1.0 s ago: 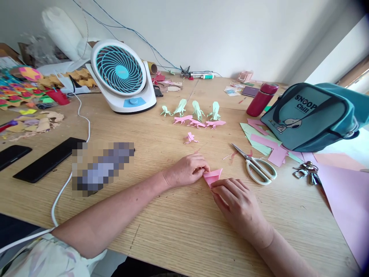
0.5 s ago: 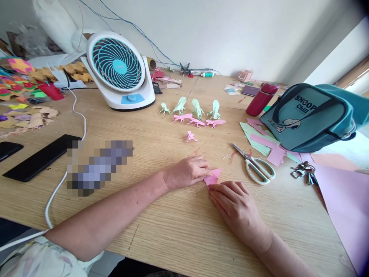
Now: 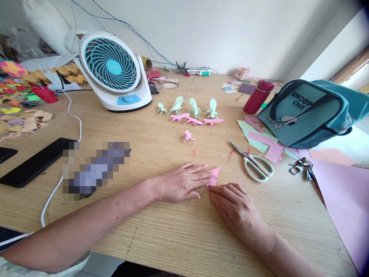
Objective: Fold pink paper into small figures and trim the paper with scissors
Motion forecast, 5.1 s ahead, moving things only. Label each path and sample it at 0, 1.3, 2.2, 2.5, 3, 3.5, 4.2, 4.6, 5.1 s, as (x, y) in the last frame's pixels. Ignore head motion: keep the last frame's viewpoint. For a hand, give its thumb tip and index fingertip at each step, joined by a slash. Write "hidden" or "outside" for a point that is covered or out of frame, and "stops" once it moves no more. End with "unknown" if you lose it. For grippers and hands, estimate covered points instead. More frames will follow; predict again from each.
left hand: (201, 199)/(216, 180) (200, 204)/(218, 178) (201, 202)/(216, 180) (196, 177)/(205, 171) (192, 179)/(205, 177) (191, 179)/(204, 176) (197, 177)/(210, 174) (199, 182)/(209, 178) (202, 188)/(210, 180)
right hand: (215, 198)/(209, 198) (218, 205)/(210, 192) (215, 209)/(210, 185) (214, 208)/(210, 186) (214, 208)/(210, 186) (215, 207)/(210, 186) (215, 207)/(210, 185) (217, 207)/(210, 186) (218, 200)/(210, 185)

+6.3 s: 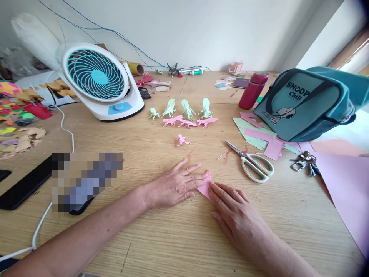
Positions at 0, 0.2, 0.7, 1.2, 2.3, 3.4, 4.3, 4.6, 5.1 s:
folded pink paper triangle: (205, 185) (205, 185) (205, 185) (205, 187) (208, 188) (226, 201) (213, 196) (211, 197) (212, 191)
left hand: (196, 195)/(211, 182) (197, 201)/(212, 181) (199, 196)/(212, 179) (201, 202)/(213, 178) (205, 187)/(202, 185) (226, 197)/(219, 187) (209, 190)/(197, 197) (208, 184)/(201, 194) (206, 181)/(200, 191)
right hand: (215, 208)/(206, 191) (215, 208)/(207, 190) (214, 208)/(207, 190) (215, 209)/(208, 191) (217, 206)/(207, 194) (224, 198)/(227, 197) (220, 171)/(216, 182) (208, 187)/(210, 195) (210, 182)/(214, 191)

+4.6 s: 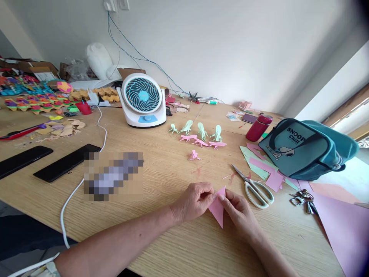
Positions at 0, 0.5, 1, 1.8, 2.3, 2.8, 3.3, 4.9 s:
folded pink paper triangle: (218, 207) (219, 202) (223, 207) (221, 197) (220, 194) (220, 188) (217, 184) (222, 210)
left hand: (217, 195)/(210, 203) (215, 192)/(209, 200) (218, 197)/(211, 204) (214, 190)/(207, 198) (213, 192)/(203, 198) (213, 192)/(206, 197) (213, 190)/(212, 194) (214, 197)/(215, 202)
right hand: (217, 196)/(217, 206) (219, 193)/(220, 204) (218, 195)/(221, 204) (218, 194)/(216, 200) (215, 199)/(213, 199) (213, 200)/(215, 204) (211, 201)/(215, 207) unknown

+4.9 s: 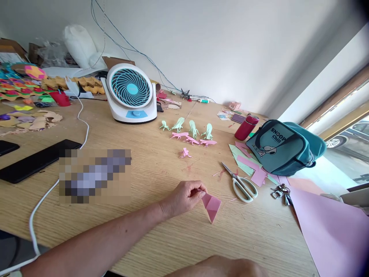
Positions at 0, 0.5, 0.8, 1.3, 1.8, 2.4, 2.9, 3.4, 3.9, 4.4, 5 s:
folded pink paper triangle: (212, 206) (211, 208) (210, 211) (208, 205) (205, 200) (208, 202) (208, 201) (208, 198) (203, 211) (201, 218) (202, 217)
left hand: (204, 194)/(205, 199) (205, 194)/(206, 198) (205, 196)/(205, 200) (203, 191)/(202, 195) (200, 185)/(196, 190) (201, 187)/(194, 191) (201, 185)/(193, 190) (203, 184)/(195, 189) (200, 191)/(195, 195) (197, 196)/(195, 199) (194, 194)/(193, 199)

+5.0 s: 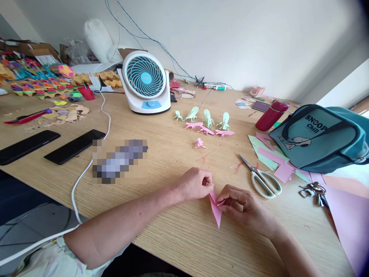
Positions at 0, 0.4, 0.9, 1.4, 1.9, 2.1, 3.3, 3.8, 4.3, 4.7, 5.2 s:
folded pink paper triangle: (216, 208) (223, 203) (223, 196) (224, 198) (223, 194) (222, 194) (228, 198) (228, 195) (227, 198) (226, 201) (225, 201)
left hand: (209, 185)/(208, 189) (223, 197)/(220, 195) (219, 195)/(221, 195) (220, 193)/(219, 194) (215, 187)/(215, 189) (213, 188)/(213, 191) (223, 195)/(224, 188) (219, 189)/(219, 189) (218, 188)/(217, 190) stops
right hand: (220, 206)/(219, 208) (224, 198)/(228, 205) (225, 199)/(226, 201) (227, 194)/(228, 198) (226, 192)/(228, 198) (225, 193)/(227, 198) (234, 197)/(229, 198) (235, 192)/(237, 197) (228, 189)/(234, 199) (225, 194)/(228, 199) (227, 193)/(233, 203)

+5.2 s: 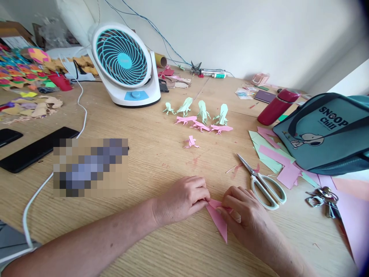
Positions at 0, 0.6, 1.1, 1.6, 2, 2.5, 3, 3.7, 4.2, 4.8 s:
left hand: (209, 201)/(207, 203) (209, 204)/(206, 203) (207, 201)/(206, 203) (208, 200)/(204, 202) (206, 198)/(204, 202) (206, 195)/(204, 202) (205, 194)/(203, 202) (202, 194)/(201, 200) (201, 189)/(203, 197) (202, 220)/(213, 206)
right hand: (220, 206)/(227, 219) (222, 212)/(227, 222) (220, 210)/(228, 221) (221, 207)/(227, 218) (223, 203)/(227, 212) (222, 202)/(227, 213) (221, 202)/(227, 213) (221, 202)/(227, 212) (220, 202)/(224, 206) (221, 201)/(223, 205)

